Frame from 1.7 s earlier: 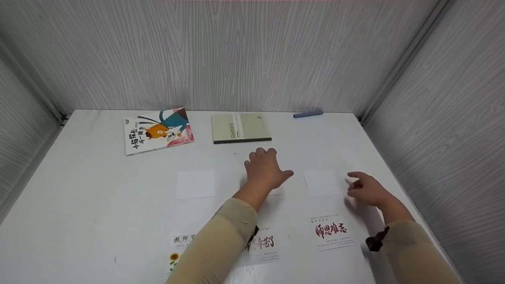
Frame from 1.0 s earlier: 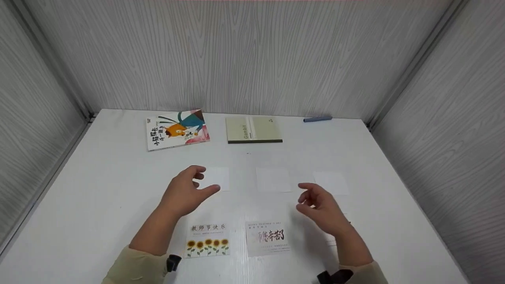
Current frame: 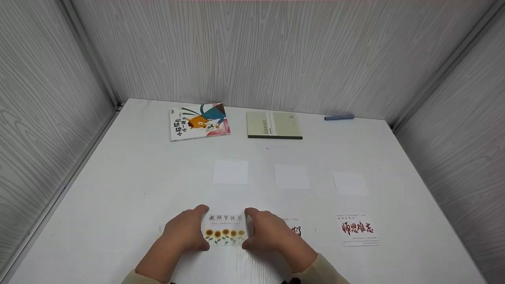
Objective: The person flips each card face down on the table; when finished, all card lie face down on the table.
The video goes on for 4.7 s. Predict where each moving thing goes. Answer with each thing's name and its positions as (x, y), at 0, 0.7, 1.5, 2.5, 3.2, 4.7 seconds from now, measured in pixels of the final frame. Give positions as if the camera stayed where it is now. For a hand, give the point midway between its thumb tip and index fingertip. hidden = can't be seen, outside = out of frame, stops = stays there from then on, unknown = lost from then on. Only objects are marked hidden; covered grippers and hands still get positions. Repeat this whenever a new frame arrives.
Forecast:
sunflower greeting card: (226, 229) (225, 226) (227, 219) (235, 213) (239, 213) (227, 218)
left hand: (205, 225) (205, 224) (223, 217) (240, 206) (238, 203) (213, 214)
right hand: (241, 225) (241, 221) (242, 215) (239, 212) (237, 217) (241, 215)

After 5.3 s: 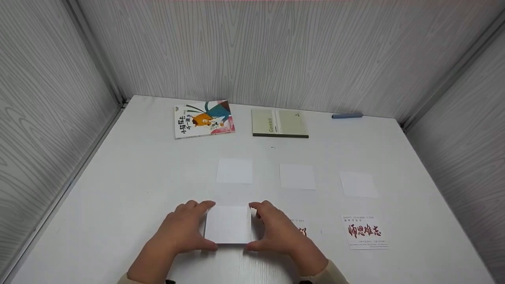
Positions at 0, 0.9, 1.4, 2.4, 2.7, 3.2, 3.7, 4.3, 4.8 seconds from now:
left hand: (213, 222) (213, 225) (212, 224) (249, 225) (265, 231) stops
right hand: (244, 221) (243, 225) (242, 225) (290, 219) (300, 226) stops

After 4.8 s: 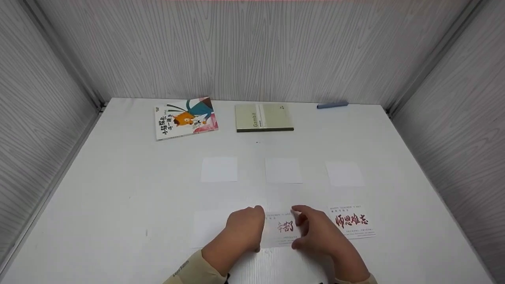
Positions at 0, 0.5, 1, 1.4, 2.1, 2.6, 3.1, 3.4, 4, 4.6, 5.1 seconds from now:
card with red 老师您辛苦了 lettering: (278, 228) (277, 227) (279, 221) (276, 218) (280, 218) (290, 217) (291, 217) (288, 219) (280, 217) (286, 215) (292, 218)
left hand: (253, 231) (253, 230) (257, 218) (269, 216) (284, 215) (291, 213) (290, 210) (284, 206) (277, 208) (271, 210) (271, 217)
right hand: (287, 222) (286, 220) (290, 214) (286, 214) (284, 213) (282, 218) (281, 218) (282, 217) (285, 218) (297, 213) (304, 214)

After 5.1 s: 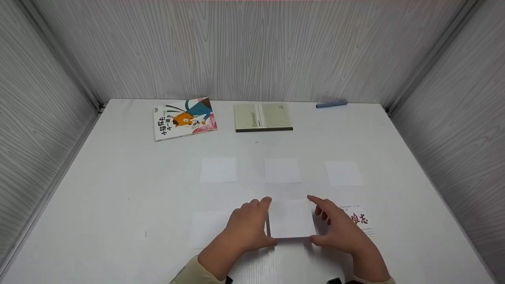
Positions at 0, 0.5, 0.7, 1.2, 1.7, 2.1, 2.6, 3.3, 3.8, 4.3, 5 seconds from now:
left hand: (270, 217) (269, 219) (269, 219) (267, 217) (266, 221) (277, 213) (325, 200) (331, 222) (331, 220) stops
right hand: (304, 214) (301, 216) (301, 216) (300, 216) (300, 221) (314, 202) (357, 201) (359, 214) (360, 215) (361, 214) (364, 213)

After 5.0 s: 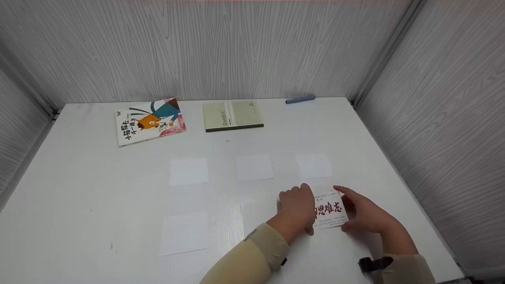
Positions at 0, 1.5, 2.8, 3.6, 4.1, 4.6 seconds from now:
card with red 师恩难忘 lettering: (327, 211) (329, 199) (333, 205) stops
left hand: (303, 210) (329, 195) (326, 193) (312, 211) stops
right hand: (334, 203) (330, 199) (338, 205) (344, 200) (341, 203) (341, 203)

